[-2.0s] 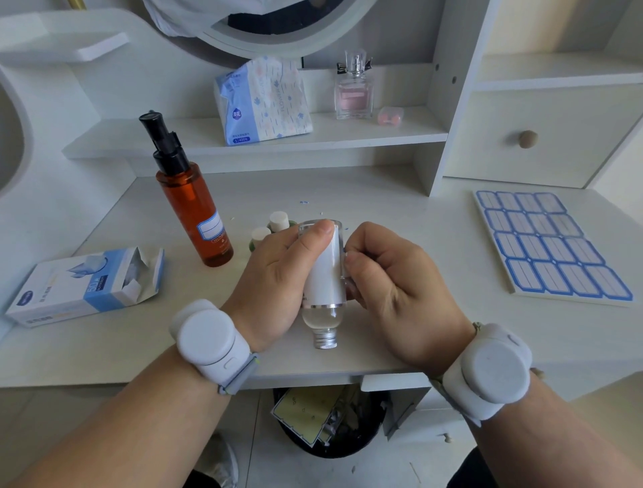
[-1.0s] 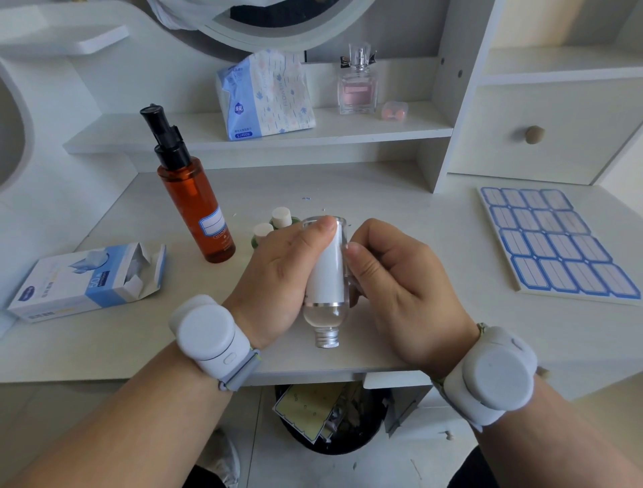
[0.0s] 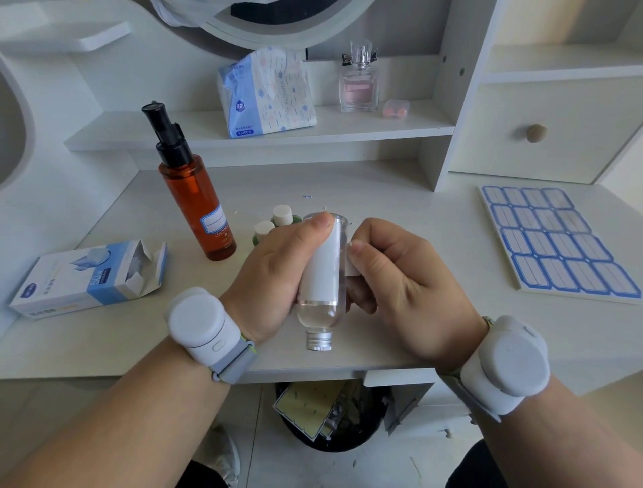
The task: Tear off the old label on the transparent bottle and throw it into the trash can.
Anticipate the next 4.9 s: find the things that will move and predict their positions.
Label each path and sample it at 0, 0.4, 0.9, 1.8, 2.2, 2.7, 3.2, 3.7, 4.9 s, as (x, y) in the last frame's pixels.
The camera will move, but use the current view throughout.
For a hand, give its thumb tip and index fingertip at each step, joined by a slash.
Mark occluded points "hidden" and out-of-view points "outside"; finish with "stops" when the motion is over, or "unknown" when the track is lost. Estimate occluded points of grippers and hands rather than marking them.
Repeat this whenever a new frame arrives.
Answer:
clear bottle with silver cap: (323, 280) (321, 278) (319, 276) (311, 272) (289, 255) (343, 255) (351, 249) (345, 252) (366, 231)
old sticker label of the clear bottle: (351, 262) (350, 259) (350, 258) (349, 254) (373, 236) (405, 236) (438, 237) hidden hidden
left hand: (329, 212)/(328, 264) (324, 213)/(347, 275) (321, 212)/(342, 277) (307, 206)/(337, 282) (282, 191)/(302, 247) (323, 212)/(341, 230) (337, 234)/(345, 232) (341, 276)/(319, 248) (357, 250)/(345, 238)
right hand: (352, 242)/(363, 277) (355, 243)/(363, 274) (357, 241)/(362, 272) (359, 239)/(362, 269) (377, 220)/(378, 247) (368, 230)/(364, 218) (450, 243)/(433, 222) (322, 427)/(299, 420) (357, 387)/(360, 394)

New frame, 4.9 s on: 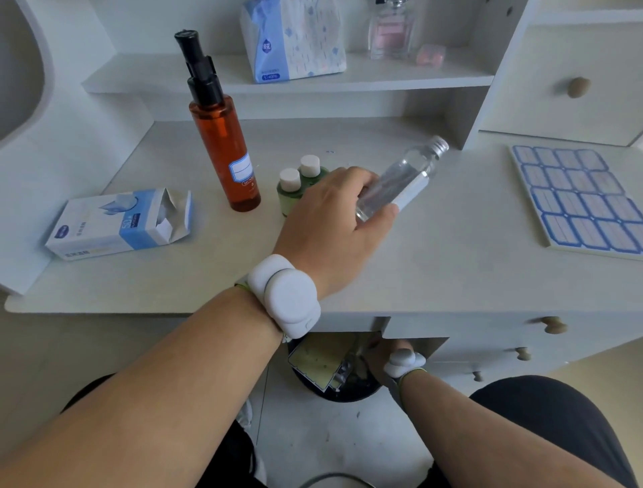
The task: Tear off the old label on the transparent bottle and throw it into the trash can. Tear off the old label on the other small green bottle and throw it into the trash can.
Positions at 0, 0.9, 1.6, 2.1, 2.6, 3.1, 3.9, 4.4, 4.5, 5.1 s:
clear bottle with silver cap: (398, 183) (397, 177) (398, 189) (394, 191) (394, 189) (393, 170) (396, 157) stops
left hand: (390, 200)/(377, 189) (390, 206)/(379, 179) (406, 220)/(381, 202) (400, 227)/(380, 195) (399, 228)/(375, 211) (385, 219)/(375, 172) (242, 186)/(186, 146) (309, 206)/(294, 147) (305, 200)/(298, 157) (301, 199)/(295, 160)
right hand: (370, 343)/(372, 349) (371, 344)/(379, 359) (335, 367)/(351, 381) (315, 413)/(324, 409) (379, 212)/(402, 195) (388, 178)/(405, 149) (281, 214)/(283, 216) (326, 191)/(327, 145) (326, 190)/(317, 157) (329, 185)/(331, 177)

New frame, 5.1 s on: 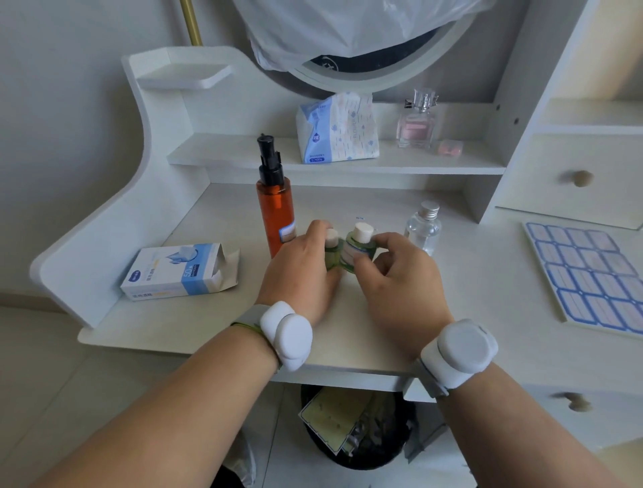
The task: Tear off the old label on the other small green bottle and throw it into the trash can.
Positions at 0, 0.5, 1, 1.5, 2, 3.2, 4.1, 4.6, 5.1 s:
small green bottle with white cap: (357, 251) (355, 252) (364, 269) (363, 275) (361, 276) (369, 280) stops
blue-edged sticker label of the green bottle: (354, 256) (356, 253) (371, 268) (371, 272) (369, 274) hidden hidden hidden hidden
left hand: (335, 261)/(331, 228) (346, 288)/(341, 238) (386, 284)/(369, 221) (367, 286)/(373, 239) (361, 287)/(364, 243) (351, 288)/(364, 253) (375, 286)/(374, 246) (365, 291)/(372, 249) (376, 281)/(379, 248)
right hand: (362, 253)/(363, 246) (366, 259)/(351, 256) (382, 276)/(374, 259) (374, 284)/(365, 275) (374, 286)/(359, 277) (381, 292)/(382, 297) (379, 286)/(379, 291) stops

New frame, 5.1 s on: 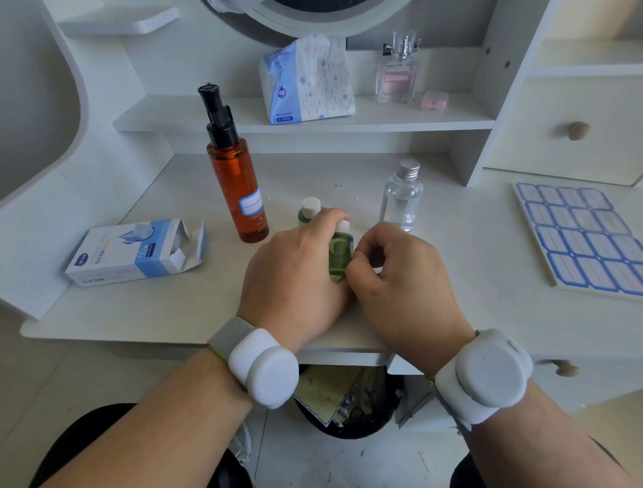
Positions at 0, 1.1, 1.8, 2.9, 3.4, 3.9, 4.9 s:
left hand: (351, 252)/(354, 215) (353, 260)/(357, 218) (358, 255)/(352, 213) (369, 264)/(353, 220) (358, 262)/(347, 223) (370, 266)/(356, 221) (374, 262)/(340, 224)
right hand: (358, 257)/(357, 265) (363, 252)/(362, 264) (353, 243)/(360, 262) (360, 238)/(366, 263) (357, 241)/(374, 271) (362, 239)/(375, 270) (361, 233)/(369, 265)

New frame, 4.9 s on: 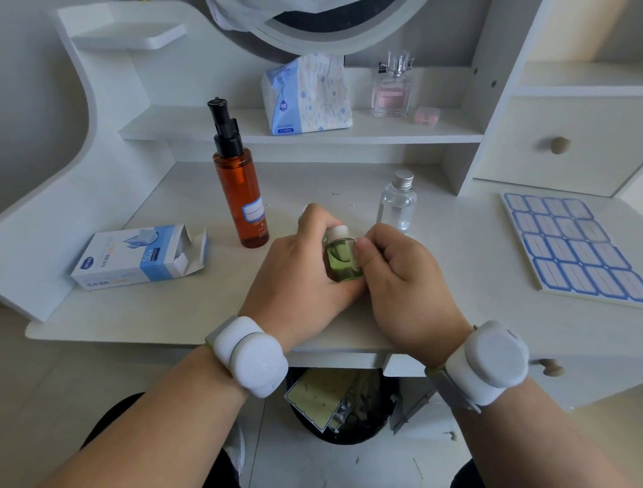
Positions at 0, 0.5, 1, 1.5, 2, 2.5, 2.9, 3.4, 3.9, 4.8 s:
small green bottle with white cap: (343, 256) (341, 253) (341, 255) (342, 253) (341, 254) (343, 253) (343, 252) (341, 249) (340, 246) (339, 242)
right hand: (359, 239)/(366, 269) (355, 231)/(364, 266) (357, 241)/(366, 268) (363, 237)/(371, 269) (351, 239)/(370, 269) (361, 236)/(372, 268) (364, 234)/(373, 266) (368, 232)/(376, 264) (373, 231)/(378, 262) (380, 229)/(376, 259)

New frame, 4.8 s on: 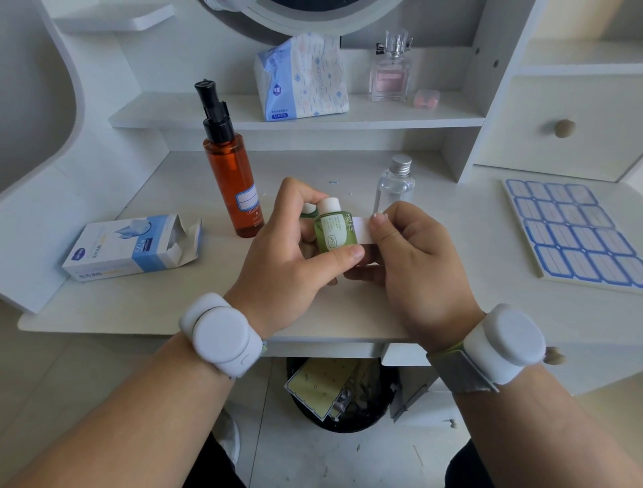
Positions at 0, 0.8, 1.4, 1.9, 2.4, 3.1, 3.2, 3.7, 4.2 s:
small green bottle with white cap: (335, 229) (325, 221) (327, 221) (332, 221) (335, 229) (343, 240) (345, 239) (345, 235) (347, 253)
blue-edged sticker label of the green bottle: (363, 230) (372, 227) (366, 229) (374, 216) (358, 294) (327, 437) (324, 452) outside outside
left hand: (359, 248)/(327, 212) (345, 242)/(318, 200) (346, 239)/(323, 196) (345, 245)/(329, 192) (355, 252)/(332, 205) (360, 260)/(339, 215) (359, 258)/(340, 213) (361, 254)/(339, 211) (353, 264)/(341, 220)
right hand: (377, 216)/(373, 247) (391, 213)/(380, 235) (362, 232)/(359, 230) (377, 221)/(372, 199) (374, 300)/(361, 292) (354, 383)/(349, 386) (361, 381)/(361, 393) (367, 370)/(366, 379) (364, 412)/(363, 418)

